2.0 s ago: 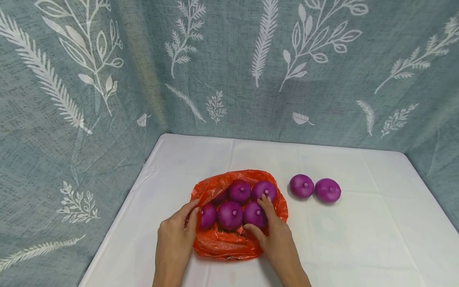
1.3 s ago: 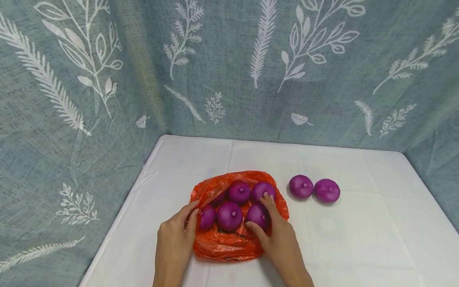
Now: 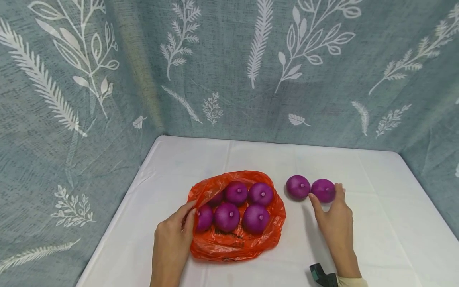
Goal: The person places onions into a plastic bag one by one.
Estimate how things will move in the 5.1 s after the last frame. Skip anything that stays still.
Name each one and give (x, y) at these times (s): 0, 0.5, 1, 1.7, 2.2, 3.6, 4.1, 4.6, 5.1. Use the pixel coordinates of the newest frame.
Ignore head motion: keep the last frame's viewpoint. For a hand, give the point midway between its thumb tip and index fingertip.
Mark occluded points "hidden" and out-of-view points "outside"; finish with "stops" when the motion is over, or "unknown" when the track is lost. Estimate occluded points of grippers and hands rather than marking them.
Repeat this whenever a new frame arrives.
purple onion: (323, 191) (322, 190) (323, 190) (323, 191) (324, 191) (304, 186) (280, 189) (251, 205) (229, 218)
right hand: (313, 188) (312, 189) (312, 187) (312, 188) (313, 188) (292, 184) (268, 187) (238, 202) (216, 215)

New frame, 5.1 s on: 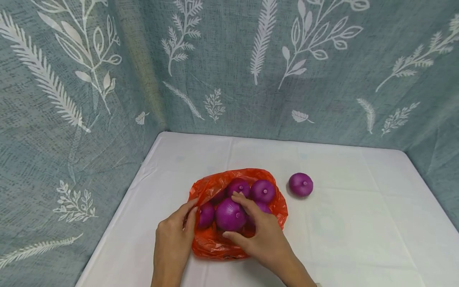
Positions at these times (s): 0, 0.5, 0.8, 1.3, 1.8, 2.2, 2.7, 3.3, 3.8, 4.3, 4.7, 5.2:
purple onion: (231, 215) (219, 226) (214, 230) (210, 233) stops
purple onion: (301, 185) (301, 185) (301, 185) (301, 185) (301, 185) (301, 185) (301, 185) (301, 185) (301, 185) (298, 183) (294, 181) (292, 179)
right hand: (218, 212) (206, 223) (200, 228) (197, 232) (197, 235) (201, 229) (236, 194) (283, 178) (290, 184) (288, 182) (285, 179) (281, 178)

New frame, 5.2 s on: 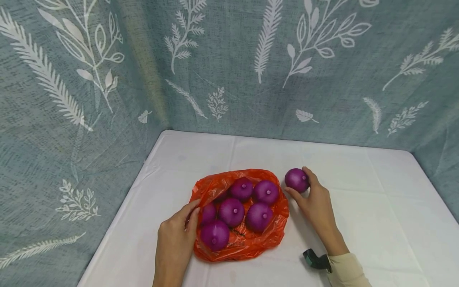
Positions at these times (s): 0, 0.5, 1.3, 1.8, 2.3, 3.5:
purple onion: (297, 181) (284, 184) (250, 215) (240, 231) (240, 233) (244, 234)
right hand: (284, 178) (271, 182) (235, 214) (225, 229) (226, 231) (232, 229)

